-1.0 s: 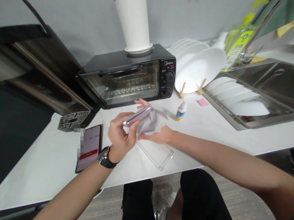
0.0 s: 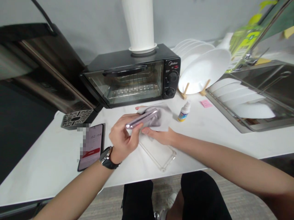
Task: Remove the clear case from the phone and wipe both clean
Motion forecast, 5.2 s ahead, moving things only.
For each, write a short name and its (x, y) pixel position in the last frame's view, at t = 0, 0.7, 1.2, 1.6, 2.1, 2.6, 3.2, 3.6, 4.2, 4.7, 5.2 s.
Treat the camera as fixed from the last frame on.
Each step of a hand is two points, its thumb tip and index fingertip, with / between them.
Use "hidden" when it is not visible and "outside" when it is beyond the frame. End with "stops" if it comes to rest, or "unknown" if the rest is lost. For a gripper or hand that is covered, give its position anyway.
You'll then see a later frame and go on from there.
lilac smartphone with black screen: (142, 119) (150, 117) (144, 116) (142, 118) (134, 120) (142, 121) (147, 121) (148, 123) (148, 122) (147, 121) (149, 118)
light grey cleaning cloth: (159, 118) (167, 120) (159, 121) (159, 123) (153, 126) (153, 126) (157, 125) (165, 124) (159, 129) (159, 122) (160, 118)
left hand: (143, 123)/(139, 118) (144, 123)/(138, 116) (142, 123)/(136, 117) (142, 124)/(137, 119) (139, 125)/(132, 120) (142, 125)/(137, 120) (144, 126)/(141, 121) (150, 127)/(151, 125) (148, 125)/(151, 124) (145, 123)/(149, 123) (145, 122)/(150, 120)
right hand: (141, 132)/(137, 111) (141, 140)/(142, 102) (140, 138)/(137, 107) (139, 137)/(140, 101) (137, 137)/(136, 106) (139, 138)/(138, 103) (140, 138)/(139, 101) (145, 148)/(145, 100) (136, 141)/(141, 96) (139, 134)/(147, 90) (142, 129)/(141, 99)

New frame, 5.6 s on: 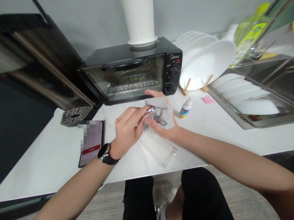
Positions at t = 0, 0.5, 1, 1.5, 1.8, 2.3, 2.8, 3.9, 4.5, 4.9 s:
lilac smartphone with black screen: (148, 114) (148, 112) (149, 111) (147, 118) (153, 111) (152, 114) (147, 117) (145, 119) (149, 114) (149, 115)
light grey cleaning cloth: (161, 112) (155, 126) (162, 113) (160, 119) (166, 108) (177, 102) (165, 109) (152, 116) (165, 106) (164, 104)
left hand: (147, 116)/(150, 113) (147, 119)/(146, 124) (146, 116)/(149, 115) (145, 116)/(149, 116) (150, 116)/(151, 113) (155, 121)/(152, 114) (150, 119)/(153, 116) (144, 116)/(140, 126) (152, 122)/(160, 114) (147, 111)/(140, 94)
right hand: (142, 123)/(142, 92) (139, 133)/(135, 100) (146, 118)/(148, 88) (144, 121)/(144, 96) (150, 105)/(148, 102) (174, 91)/(162, 95) (153, 107)/(149, 94) (137, 125)/(143, 89) (152, 102)/(152, 106) (152, 101)/(149, 95)

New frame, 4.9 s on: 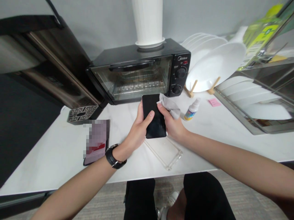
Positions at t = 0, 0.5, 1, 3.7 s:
lilac smartphone with black screen: (154, 116) (148, 119) (146, 116) (154, 126)
light grey cleaning cloth: (170, 106) (147, 119) (146, 125) (152, 113)
left hand: (152, 112)/(145, 95) (136, 104)/(149, 101) (130, 101)/(147, 99) (139, 103)/(154, 103)
right hand: (158, 103)/(154, 96) (141, 143)/(138, 107) (137, 154)/(133, 113) (139, 145)/(149, 108)

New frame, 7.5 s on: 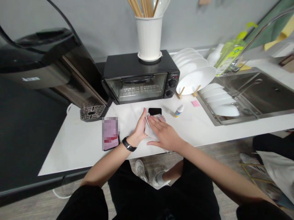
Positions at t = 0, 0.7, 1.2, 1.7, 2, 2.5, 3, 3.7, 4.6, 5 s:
lilac smartphone with black screen: (155, 120) (152, 139) (157, 146) (156, 139) (155, 135) (154, 134) (159, 146) (157, 136) stops
light grey cleaning cloth: (153, 126) (180, 142) (161, 140) (160, 148) (160, 146) (162, 148) (171, 167) (164, 150) (167, 144) (172, 140)
left hand: (146, 108)/(155, 108) (151, 134)/(146, 125) (148, 129)/(153, 126) unknown
right hand: (151, 137)/(150, 120) (180, 142)/(172, 130) (150, 161)/(151, 134) (150, 170)/(149, 139) (151, 172)/(149, 139) (157, 161)/(152, 144) (169, 166)/(163, 155) (166, 150)/(156, 149) (163, 145)/(162, 139) (167, 142)/(168, 135)

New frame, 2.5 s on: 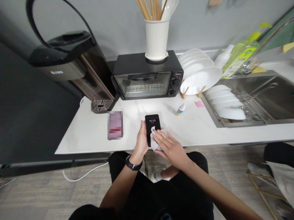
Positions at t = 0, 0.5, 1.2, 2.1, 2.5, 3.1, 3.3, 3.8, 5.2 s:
lilac smartphone with black screen: (153, 130) (157, 141) (157, 132) (155, 130) (156, 130) (154, 130) (154, 131) (153, 128) (153, 127)
light grey cleaning cloth: (158, 139) (163, 154) (160, 143) (164, 138) (170, 136) (179, 127) (154, 125) (152, 137) (152, 127)
clear phone case: (161, 141) (161, 141) hidden hidden hidden (154, 131) hidden hidden hidden
left hand: (144, 121)/(151, 118) (155, 137)/(151, 128) (152, 126)/(155, 120) (152, 124)/(152, 115) (159, 144)/(148, 122) (155, 140)/(147, 123) (159, 142)/(145, 125) (158, 141)/(143, 125) (158, 141)/(153, 128)
right hand: (155, 155)/(151, 138) (165, 159)/(159, 148) (164, 146)/(155, 143) (162, 141)/(162, 135) (166, 139)/(167, 132) (175, 128)/(174, 122) (159, 135)/(157, 124) (152, 148)/(147, 132) (163, 148)/(151, 141)

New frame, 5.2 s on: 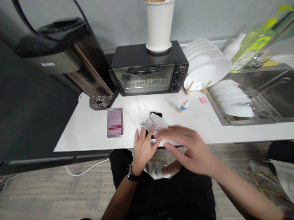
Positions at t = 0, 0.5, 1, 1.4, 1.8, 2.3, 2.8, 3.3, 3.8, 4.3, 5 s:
lilac smartphone with black screen: (155, 124) (156, 126) (156, 125) (155, 123) (153, 124) (155, 124) (151, 123) (151, 122) (151, 112) stops
light grey cleaning cloth: (154, 124) (158, 125) (158, 120) (154, 125) (154, 116) (156, 130) (152, 132) (159, 133) (174, 131) (158, 131) (158, 133)
left hand: (160, 139)/(154, 125) (164, 144)/(156, 124) (159, 138)/(147, 121) (157, 138)/(142, 120) (155, 138)/(142, 120) (157, 138)/(143, 120) (155, 138)/(143, 120) (152, 137)/(149, 119) (170, 135)/(168, 121) (154, 129)/(154, 130) (155, 127)/(155, 129)

